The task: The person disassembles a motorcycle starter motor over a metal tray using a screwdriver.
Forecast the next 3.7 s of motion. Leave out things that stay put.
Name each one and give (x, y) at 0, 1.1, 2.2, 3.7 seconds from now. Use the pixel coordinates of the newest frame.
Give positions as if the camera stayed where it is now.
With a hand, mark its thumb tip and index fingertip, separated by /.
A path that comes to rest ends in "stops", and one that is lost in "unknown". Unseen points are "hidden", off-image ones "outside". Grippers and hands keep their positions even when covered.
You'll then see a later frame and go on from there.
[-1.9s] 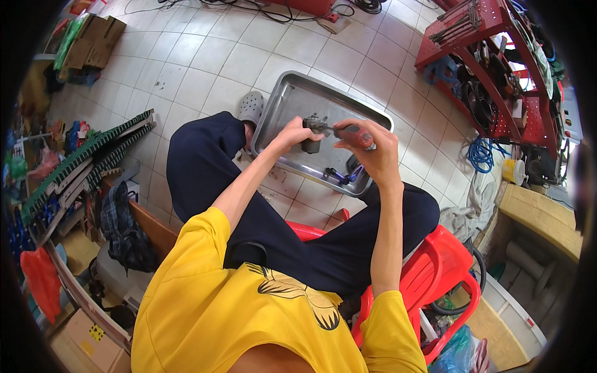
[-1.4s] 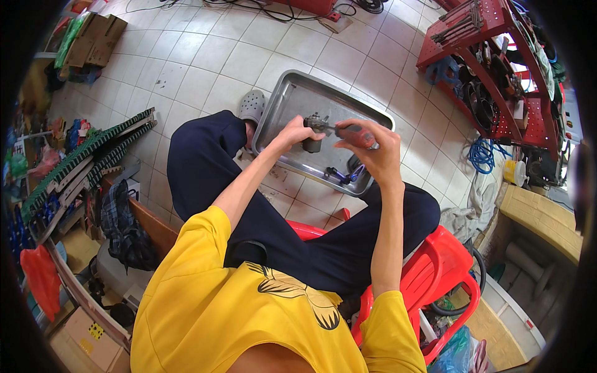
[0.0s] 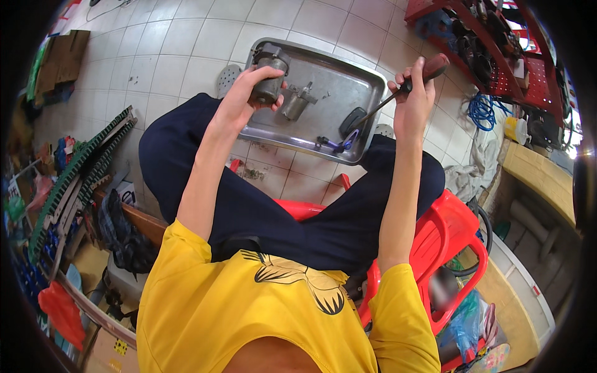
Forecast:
red-handled screwdriver: (407, 87) (338, 70) (340, 72) (389, 65)
grey metal starter motor: (269, 75) (283, 82) (288, 84) (267, 95)
left hand: (279, 69)/(281, 75) (293, 70)/(298, 78) (300, 78)/(290, 77) (279, 102)/(254, 88)
right hand: (422, 60)/(414, 67) (313, 68)/(311, 62) (319, 70)/(317, 62) (367, 47)/(367, 55)

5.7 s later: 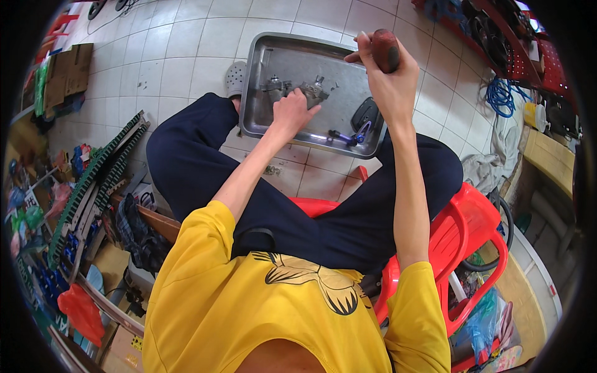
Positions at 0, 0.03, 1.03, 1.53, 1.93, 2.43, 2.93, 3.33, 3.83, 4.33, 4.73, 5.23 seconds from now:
red-handled screwdriver: (384, 53) (386, 53) (349, 87) (346, 88) (357, 60) (370, 67) (352, 76) (345, 79) (346, 75) (351, 72) (390, 54) (369, 62)
tarnished olive-grey starter motor: (312, 94) (313, 94) (304, 76) (305, 75) (305, 87) (306, 86) (308, 87) (309, 89) (309, 89) (311, 89) (318, 99) (317, 101)
left hand: (321, 107)/(296, 100) (320, 107)/(296, 100) (317, 83)/(297, 69) (319, 87)/(307, 72) (322, 94)/(298, 80) (324, 96)/(299, 83) (325, 100)/(300, 85) (326, 103)/(299, 86) (327, 103)/(299, 86) (328, 102)/(300, 86) (333, 105)/(306, 100) (333, 107)/(304, 104)
right hand: (356, 37)/(360, 43) (358, 37)/(361, 42) (337, 92)/(340, 77) (334, 90)/(341, 83) (337, 66)/(349, 58) (330, 80)/(343, 69) (323, 89)/(335, 77) (323, 88)/(337, 76) (323, 86)/(338, 73) (328, 79)/(338, 69) (383, 37)/(380, 37) (351, 51)/(369, 55)

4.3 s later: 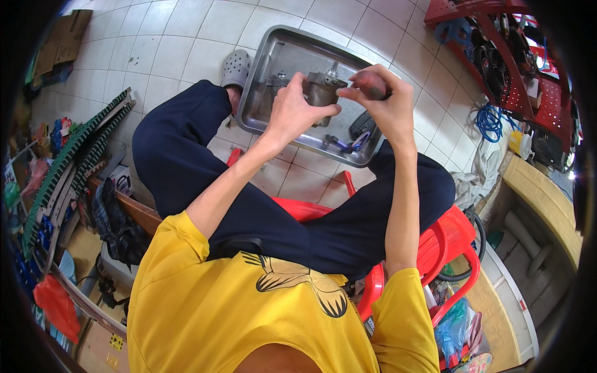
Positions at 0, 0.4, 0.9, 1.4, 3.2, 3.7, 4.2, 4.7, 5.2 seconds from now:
red-handled screwdriver: (370, 86) (413, 78) (394, 82) (392, 89) (370, 88) (370, 88) (371, 87) (372, 87) (360, 103)
tarnished olive-grey starter motor: (322, 93) (323, 102) (319, 103) stops
left hand: (338, 110)/(310, 88) (338, 111)/(309, 101) (334, 113)/(304, 105) (328, 113)/(301, 104) stops
right hand: (346, 88)/(358, 81) (411, 61)/(405, 59) (380, 68)/(394, 75) (385, 77)/(395, 81) (359, 78)/(370, 78) (361, 77)/(371, 77) (362, 76)/(372, 78) (363, 77)/(373, 79) (346, 107)/(350, 90)

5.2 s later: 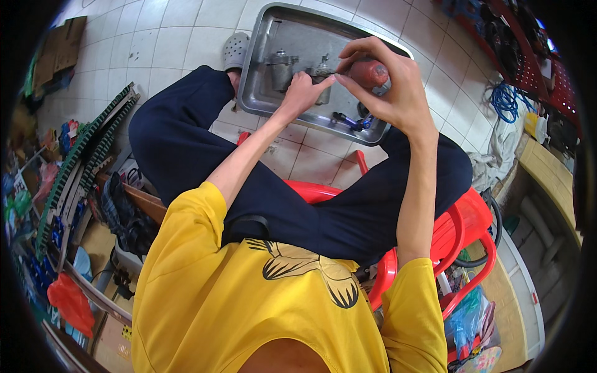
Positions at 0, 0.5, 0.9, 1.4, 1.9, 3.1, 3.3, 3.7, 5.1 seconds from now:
red-handled screwdriver: (362, 73) (359, 69) (369, 73) (372, 78) (375, 77) (376, 86) (375, 83) (375, 93) (369, 78)
right hand: (347, 78)/(350, 59) (345, 79)/(366, 55) (360, 83)/(365, 62) (366, 95)/(370, 65) (368, 84)/(379, 58) (364, 105)/(369, 74) (361, 97)/(382, 71) (365, 118)/(369, 91) (355, 90)/(364, 63)

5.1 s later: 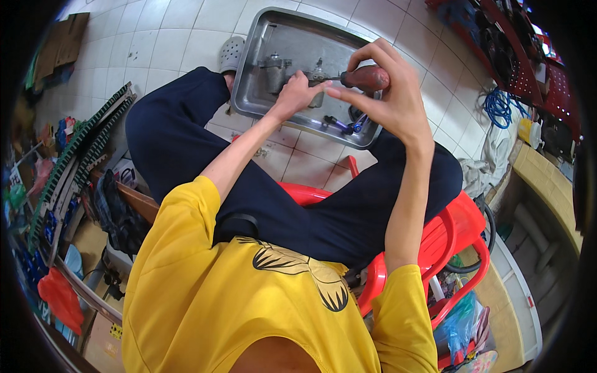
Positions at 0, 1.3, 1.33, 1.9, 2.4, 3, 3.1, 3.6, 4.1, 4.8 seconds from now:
red-handled screwdriver: (357, 78) (367, 86) (367, 89) (367, 87) (364, 83) (366, 83) (367, 86) (364, 90) (358, 84) (376, 72)
right hand: (344, 90)/(353, 64) (353, 99)/(367, 75) (354, 100)/(367, 76) (351, 99)/(366, 77) (362, 92)/(373, 71) (363, 96)/(379, 70) (357, 93)/(375, 66) (363, 104)/(363, 80) (353, 96)/(357, 74) (367, 80)/(375, 61)

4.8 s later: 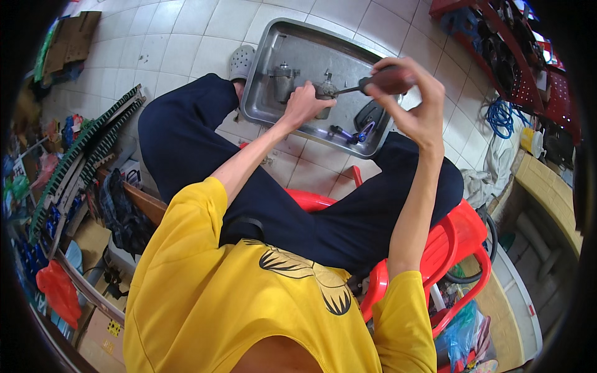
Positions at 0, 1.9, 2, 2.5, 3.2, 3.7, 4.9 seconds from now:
red-handled screwdriver: (379, 82) (306, 75) (313, 74) (384, 55) (372, 69) (370, 66) (381, 62)
tarnished olive-grey starter motor: (324, 96) (251, 27) (238, 24) (285, 44) (322, 56) stops
left hand: (336, 104)/(311, 93) (261, 10)/(267, 23) (245, 6)/(255, 20) (302, 28)/(293, 36) (346, 70)/(310, 50) stops
right hand: (370, 89)/(378, 71) (309, 83)/(310, 69) (308, 79)/(312, 66) (353, 46)/(355, 49) (338, 56)/(346, 45) (333, 53)/(338, 41) (341, 50)/(360, 32)

